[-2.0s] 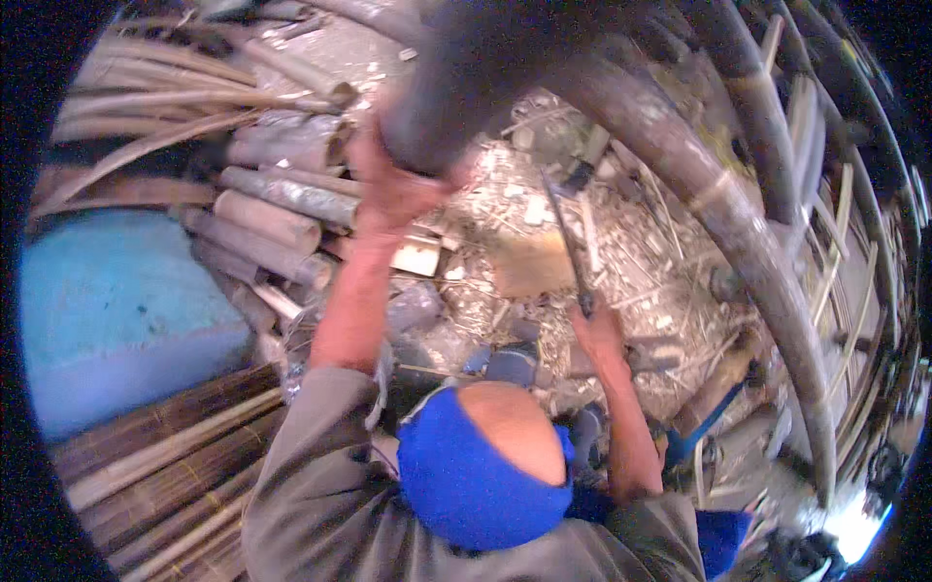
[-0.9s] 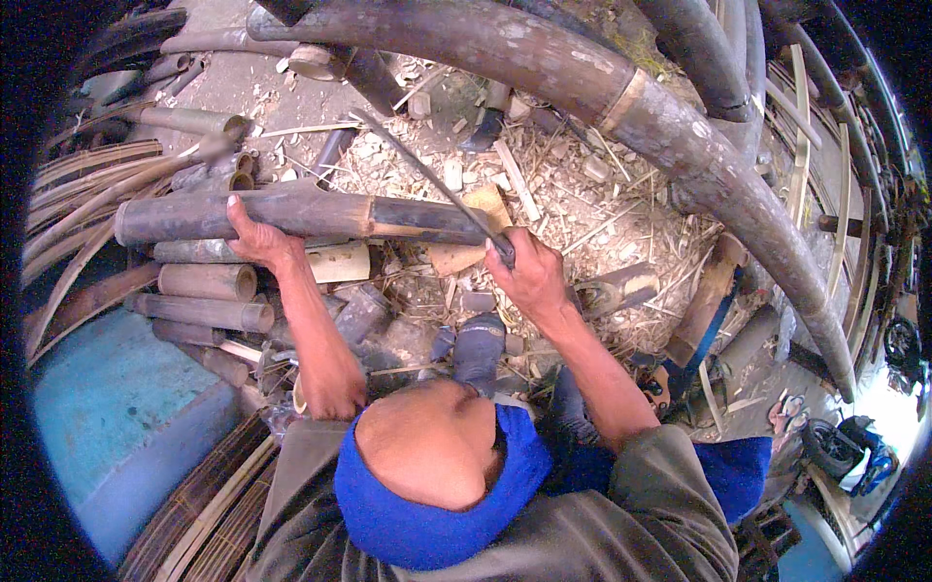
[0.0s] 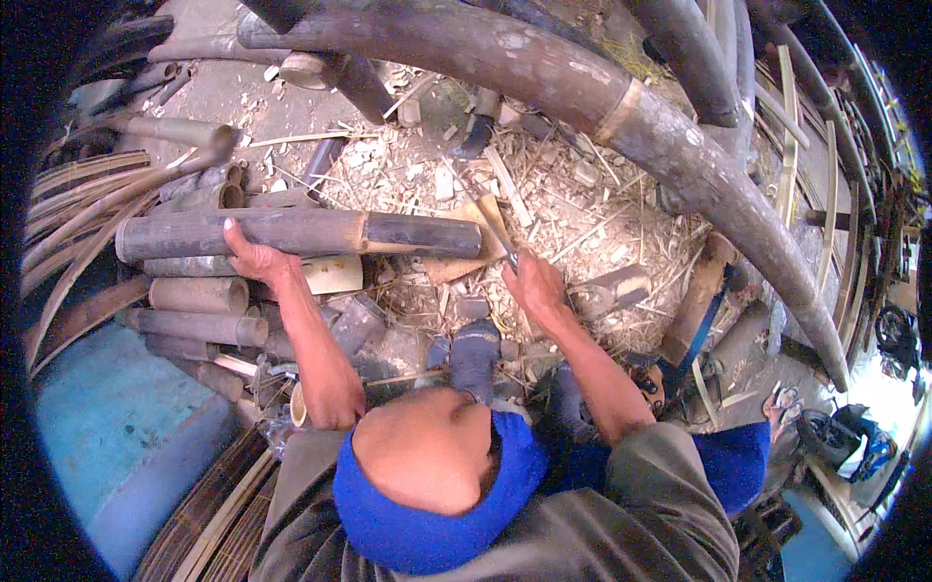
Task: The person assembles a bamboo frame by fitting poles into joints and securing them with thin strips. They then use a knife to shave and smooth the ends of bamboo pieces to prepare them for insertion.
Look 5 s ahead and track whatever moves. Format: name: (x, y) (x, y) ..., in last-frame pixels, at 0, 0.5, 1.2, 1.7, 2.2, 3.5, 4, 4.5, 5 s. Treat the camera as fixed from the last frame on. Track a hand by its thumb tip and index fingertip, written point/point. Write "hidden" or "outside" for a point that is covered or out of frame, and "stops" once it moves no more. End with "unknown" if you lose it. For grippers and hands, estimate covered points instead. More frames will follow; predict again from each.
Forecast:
long dark bamboo tube with a node: (299, 231) (302, 237) (303, 241) (301, 246) (311, 242) stops
long knife with a dark handle: (488, 221) (485, 232) (418, 202) (446, 208) (480, 217) (476, 217) (467, 206) (474, 211) (438, 186)
left hand: (229, 222)/(233, 213) (220, 243)/(238, 220) (226, 238)/(237, 228) (224, 251)/(245, 224) (220, 236)/(232, 226) (219, 249)/(236, 233) stops

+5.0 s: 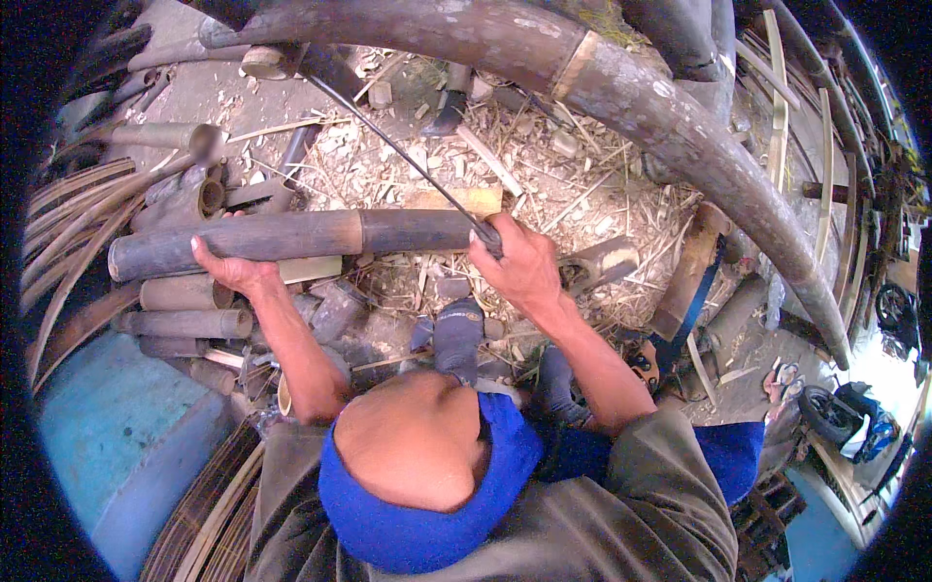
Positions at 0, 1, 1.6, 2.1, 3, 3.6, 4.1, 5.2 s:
long dark bamboo tube with a node: (290, 234) (291, 237) (305, 226) (307, 224) stops
long knife with a dark handle: (411, 162) (415, 180) (436, 175) (452, 184) (459, 191) (487, 203) (493, 198) (500, 216)
left hand: (194, 243)/(217, 218) (197, 241)/(217, 219) (206, 214)/(220, 205) (206, 220)/(226, 201) (202, 210)/(218, 198) (191, 226)/(215, 196) (191, 224)/(220, 192) (195, 239)/(218, 197)
right hand: (478, 246)/(492, 234) (480, 250)/(494, 229) (495, 248)/(509, 232) (499, 250)/(515, 236) (502, 253)/(515, 239) (517, 261)/(530, 254) (518, 251)/(531, 243) (515, 252)/(530, 242)

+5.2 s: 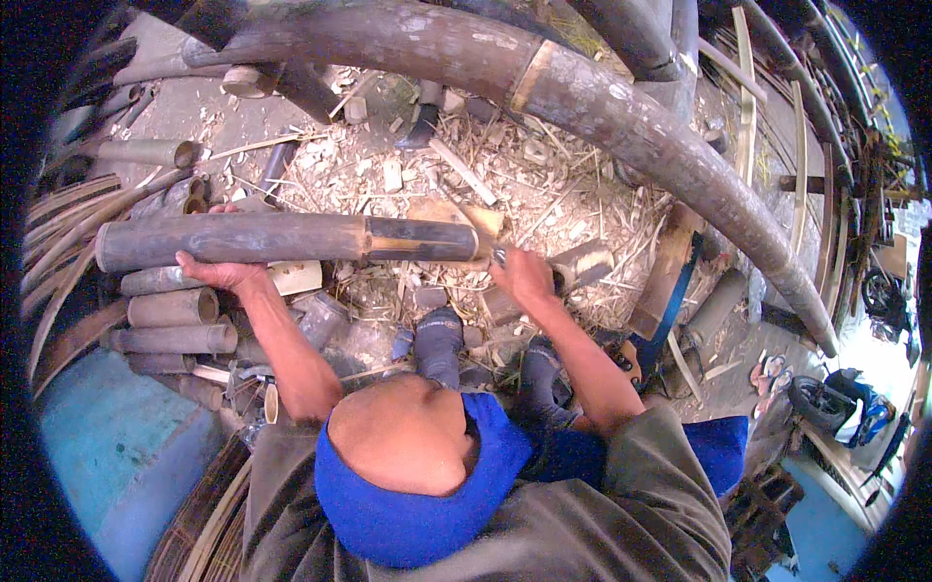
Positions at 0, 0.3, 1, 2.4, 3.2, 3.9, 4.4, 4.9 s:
long dark bamboo tube with a node: (287, 237) (287, 244) (470, 168) (715, 437) (716, 441) (716, 441) (716, 441) hidden
long knife with a dark handle: (472, 226) (492, 214) (523, 235) stops
short dark bamboo tube: hidden hidden hidden (682, 473) (655, 443) (649, 432) (655, 457) (784, 432)
left hand: (178, 259)/(199, 217) (182, 268)/(206, 229) (277, 205)/(302, 199) (558, 123)/(614, 67) (528, 78)/(574, 31) (536, 78)/(585, 33) (529, 76)/(573, 31) (577, 120)/(590, 58)
right hand: (487, 260)/(502, 249) (509, 258)/(527, 251) (480, 179)/(486, 144) (694, 427)/(679, 420) (640, 438)/(629, 450) (633, 426)/(617, 438) (659, 463)/(646, 442) (762, 475)/(764, 415)

